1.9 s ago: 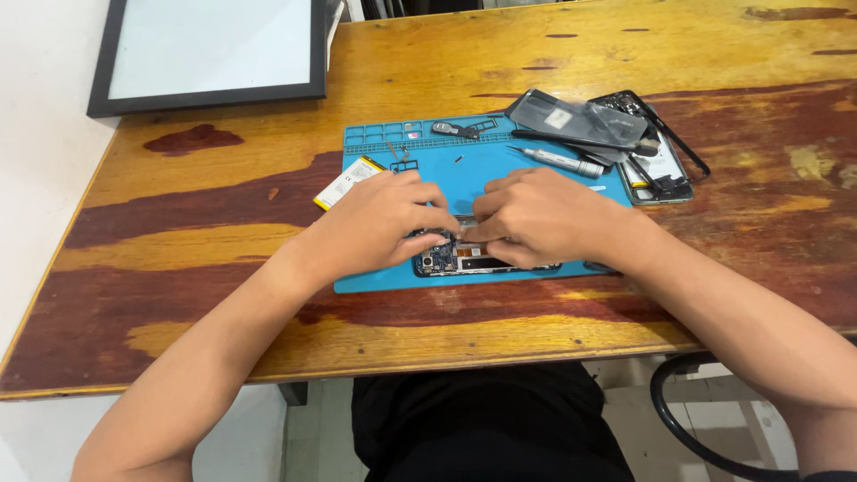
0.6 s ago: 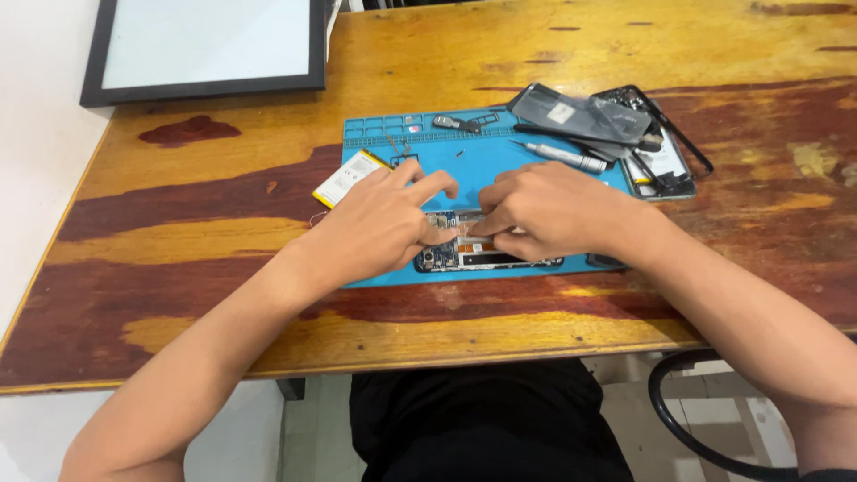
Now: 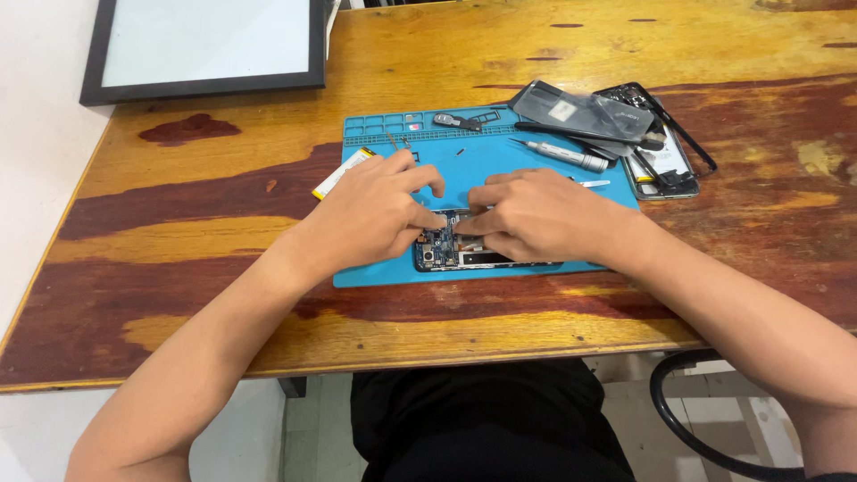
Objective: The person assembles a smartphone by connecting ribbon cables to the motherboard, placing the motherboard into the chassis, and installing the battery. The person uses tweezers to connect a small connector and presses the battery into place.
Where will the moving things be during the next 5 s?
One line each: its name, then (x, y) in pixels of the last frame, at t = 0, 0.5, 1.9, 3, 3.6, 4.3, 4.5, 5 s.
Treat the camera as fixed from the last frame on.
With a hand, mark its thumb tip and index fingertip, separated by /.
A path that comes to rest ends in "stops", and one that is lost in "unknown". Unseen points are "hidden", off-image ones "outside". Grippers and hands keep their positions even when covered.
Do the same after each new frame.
open smartphone chassis with motherboard: (479, 249) (478, 243) (489, 240) (484, 238) (478, 179) (474, 182) (480, 185) (481, 186)
left hand: (420, 229)/(440, 227) (430, 237)/(452, 231) (435, 251)/(441, 249) (436, 285)/(418, 204) (444, 174)/(436, 126) (452, 173)/(451, 156) (457, 181)/(455, 158) (464, 208)/(460, 154)
right hand: (486, 240)/(462, 232) (504, 232)/(488, 236) (527, 205)/(512, 195) (511, 284)/(513, 208) (476, 195)/(471, 177) (472, 169)/(473, 182) (475, 159)/(490, 186) (477, 160)/(482, 183)

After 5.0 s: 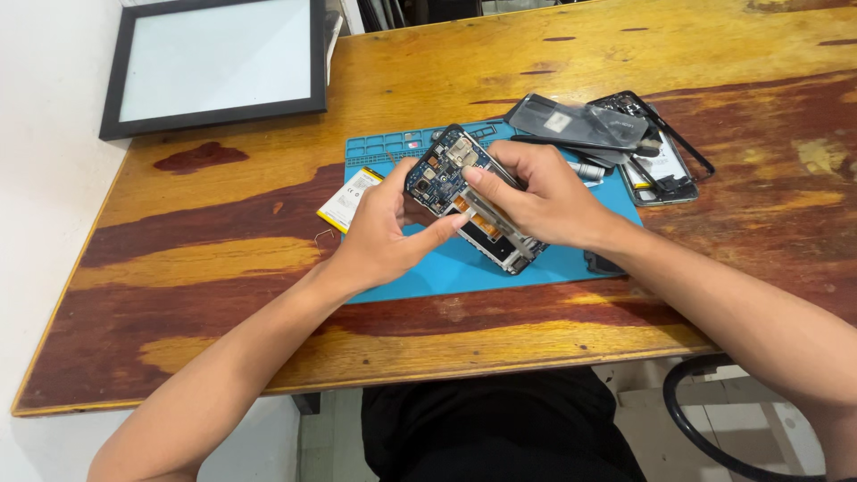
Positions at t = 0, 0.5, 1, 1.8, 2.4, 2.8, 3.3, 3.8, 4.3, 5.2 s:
open smartphone chassis with motherboard: (475, 199) (472, 199) (468, 200) (474, 208) (465, 193) (469, 200) (450, 196) (466, 244) (460, 252) (475, 254)
white battery with yellow edges: (348, 202) (348, 202) (348, 202) (348, 202) (348, 202) (348, 202) (348, 202) (348, 202) (338, 204) (398, 179)
left hand: (460, 222)/(454, 169) (459, 208)/(447, 170) (458, 203)/(464, 183) (466, 216)/(474, 190) (452, 199)/(459, 174) (457, 200)/(459, 185) (442, 199)/(437, 182) (396, 165)/(381, 155) (390, 208)/(351, 168) (415, 176)/(394, 152)
right hand: (470, 175)/(477, 196) (474, 176)/(473, 193) (475, 168)/(463, 184) (465, 190)/(458, 189) (465, 204)/(455, 165) (457, 218)/(465, 162) (470, 253)/(454, 155) (484, 293)/(444, 206) (482, 297)/(448, 215) (472, 201)/(460, 161)

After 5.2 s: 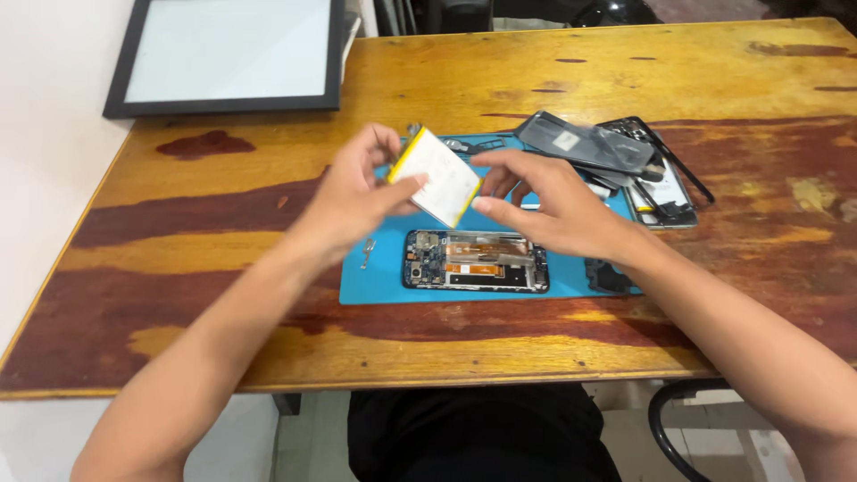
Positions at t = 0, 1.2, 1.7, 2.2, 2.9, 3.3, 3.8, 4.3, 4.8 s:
open smartphone chassis with motherboard: (477, 261) (494, 255) (475, 253) (469, 251) (469, 252) (489, 241) (489, 247) (483, 248) (480, 252)
white battery with yellow edges: (434, 177) (497, 205) (479, 236) (463, 247) (474, 247) (525, 242) (558, 232) (538, 236) (519, 245)
left hand: (422, 181)/(404, 156) (480, 283)/(474, 266) (452, 284)/(461, 211) (449, 282)/(464, 209) (449, 284)/(467, 219) (462, 265)/(469, 242) (464, 253)/(475, 221) (458, 255)/(472, 222) (458, 257)/(457, 200)
right hand: (479, 208)/(469, 169) (497, 184)/(509, 202) (495, 222)/(497, 224) (489, 214)/(483, 224) (501, 214)/(503, 229) (502, 194)/(507, 228) (505, 181)/(506, 219) (499, 192)/(504, 214) (501, 257)/(477, 224)

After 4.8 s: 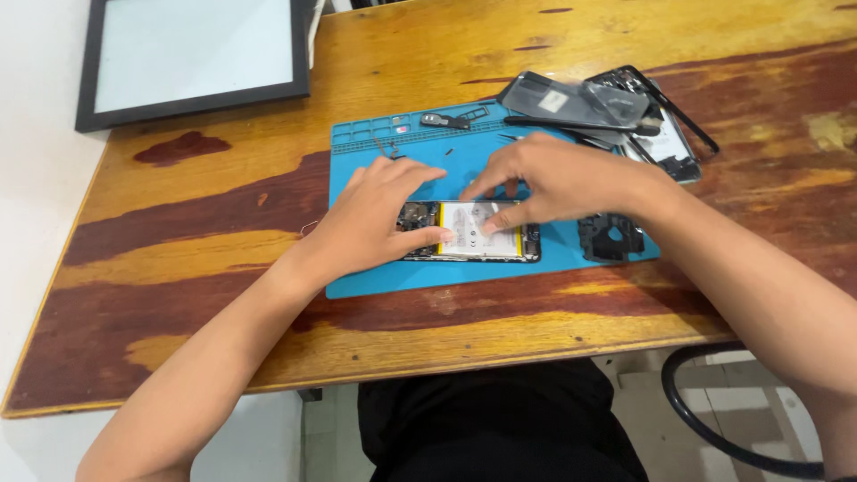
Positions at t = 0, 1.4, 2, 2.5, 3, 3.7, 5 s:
left hand: (446, 239)/(442, 179) (423, 283)/(430, 211) (432, 275)/(431, 213) (429, 278)/(424, 206) (437, 280)/(426, 209) (440, 279)/(407, 220) (431, 281)/(419, 228)
right hand: (490, 235)/(465, 202) (465, 246)/(448, 210) (464, 245)/(453, 214) (459, 257)/(451, 215) (458, 272)/(446, 209) (472, 287)/(441, 219) (511, 262)/(490, 223)

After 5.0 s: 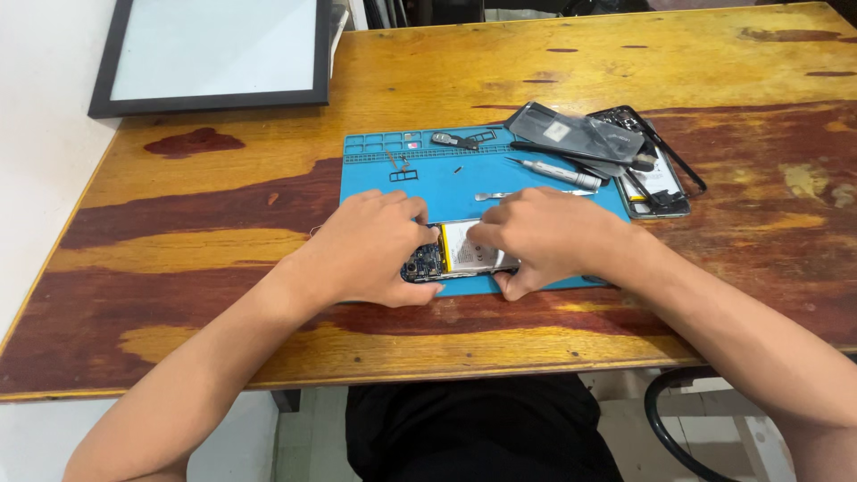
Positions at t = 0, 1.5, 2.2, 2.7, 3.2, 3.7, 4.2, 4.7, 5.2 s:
open smartphone chassis with motherboard: (465, 250) (462, 248) (467, 247) (465, 204) (441, 178) (459, 224) (465, 241) (472, 243) (477, 240)
white battery with yellow edges: (473, 248) (475, 244) (479, 243) (468, 212) (456, 178) (478, 223) (478, 239) (485, 241) (485, 241)
left hand: (433, 294)/(424, 242) (422, 290)/(430, 237) (414, 293)/(436, 258) (434, 196)/(437, 162) (354, 123)/(414, 132) (434, 208)/(441, 171) (432, 287)/(437, 211) (443, 289)/(440, 212) (452, 283)/(446, 213)
right hand: (509, 282)/(491, 243) (511, 281)/(483, 245) (519, 279)/(486, 245) (498, 200)/(497, 190) (487, 210)/(474, 182) (501, 273)/(471, 184) (492, 283)/(457, 211) (503, 253)/(483, 194) (560, 185)/(560, 158)

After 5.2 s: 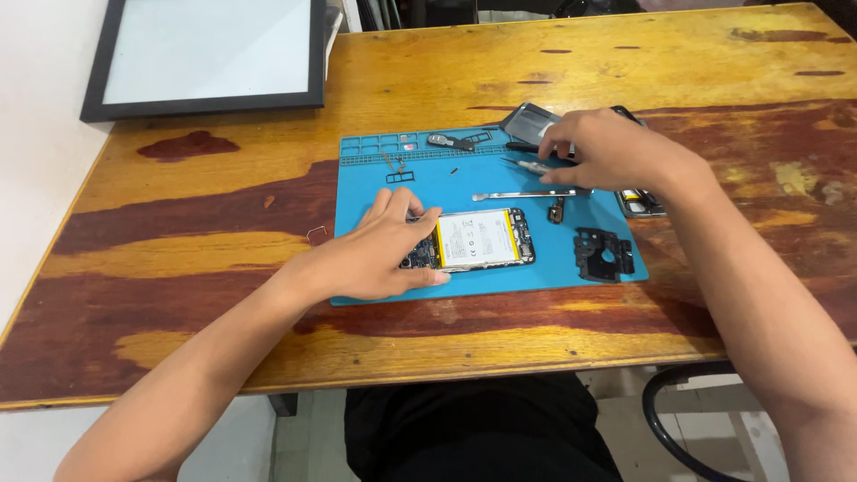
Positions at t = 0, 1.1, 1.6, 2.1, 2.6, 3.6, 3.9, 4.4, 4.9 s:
black-handled brush: (529, 149) (576, 146) (522, 169) (507, 148) (494, 216) (486, 243) (492, 229) (494, 230) (503, 233)
left hand: (441, 284)/(435, 214) (386, 166)/(385, 150) (467, 252)/(463, 204) (442, 251)/(438, 214) (397, 290)/(397, 224) (401, 292)/(395, 227) (400, 261)/(398, 221) (405, 278)/(396, 221) (412, 308)/(422, 257)
right hand: (548, 184)/(547, 157) (613, 153)/(601, 148) (528, 150)/(542, 146) (467, 173)/(452, 178) (486, 239)/(446, 217) (485, 259)/(437, 250) (502, 243)/(455, 232) (506, 244)/(455, 236) (509, 248)/(475, 242)

